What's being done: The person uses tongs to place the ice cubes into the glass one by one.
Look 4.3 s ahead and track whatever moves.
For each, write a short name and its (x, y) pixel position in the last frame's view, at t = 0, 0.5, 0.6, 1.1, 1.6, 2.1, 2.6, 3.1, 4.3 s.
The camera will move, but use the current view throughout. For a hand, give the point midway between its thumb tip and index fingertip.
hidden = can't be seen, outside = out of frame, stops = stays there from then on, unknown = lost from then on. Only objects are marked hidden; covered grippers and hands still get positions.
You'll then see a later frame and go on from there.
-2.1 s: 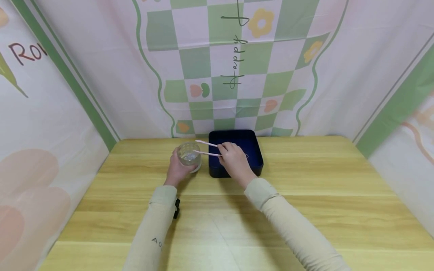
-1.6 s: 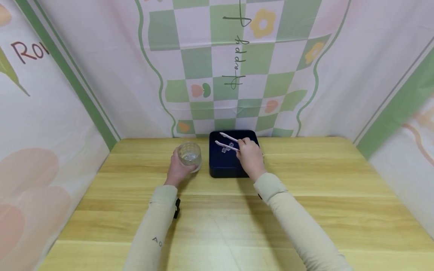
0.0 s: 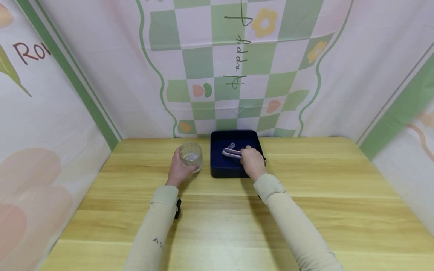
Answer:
pink tongs: (238, 154) (239, 154) (239, 154) (240, 152) (240, 146) (225, 144) (208, 151) (209, 153) (240, 149)
clear ice cube: (225, 151) (226, 151) (226, 151) (227, 149) (224, 141) (208, 139) (191, 149) hidden hidden
right hand: (251, 157) (252, 156) (252, 156) (254, 154) (254, 147) (239, 145) (222, 153) (222, 154) (253, 153)

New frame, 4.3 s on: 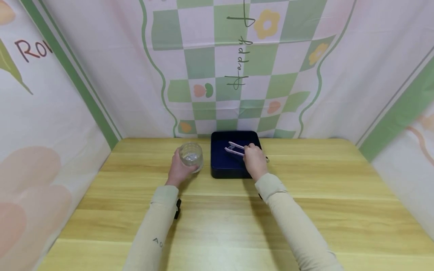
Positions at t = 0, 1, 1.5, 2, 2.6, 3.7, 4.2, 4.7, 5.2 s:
pink tongs: (241, 150) (240, 152) (243, 152) (243, 146) (228, 144) (209, 153) (214, 149) (235, 143) (244, 146)
clear ice cube: (230, 148) (230, 149) (232, 149) (229, 140) (211, 139) hidden hidden hidden hidden
right hand: (254, 154) (254, 157) (256, 156) (256, 148) (240, 146) (222, 154) (229, 150) (248, 144) (256, 149)

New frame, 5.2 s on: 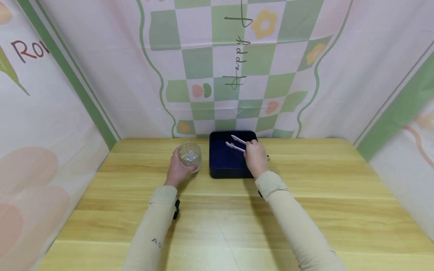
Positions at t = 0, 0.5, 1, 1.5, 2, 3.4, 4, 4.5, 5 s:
pink tongs: (243, 146) (243, 147) (242, 149) (242, 151) (243, 150) (240, 147) (223, 147) (207, 152) (206, 153)
clear ice cube: (232, 145) (232, 145) (232, 145) (231, 147) (233, 147) (225, 140) (206, 141) (190, 148) hidden
right hand: (255, 148) (255, 151) (255, 153) (254, 154) (256, 154) (253, 148) (236, 149) (221, 154) (220, 154)

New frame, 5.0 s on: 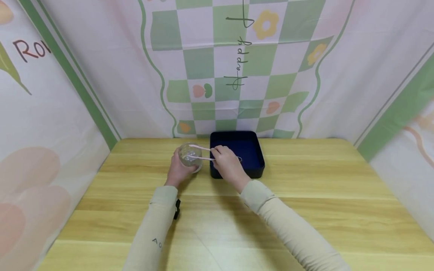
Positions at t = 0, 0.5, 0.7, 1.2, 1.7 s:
pink tongs: (207, 154) (213, 150) (223, 144) (272, 133) (285, 157)
right hand: (221, 155) (227, 151) (237, 145) (283, 138) (296, 165)

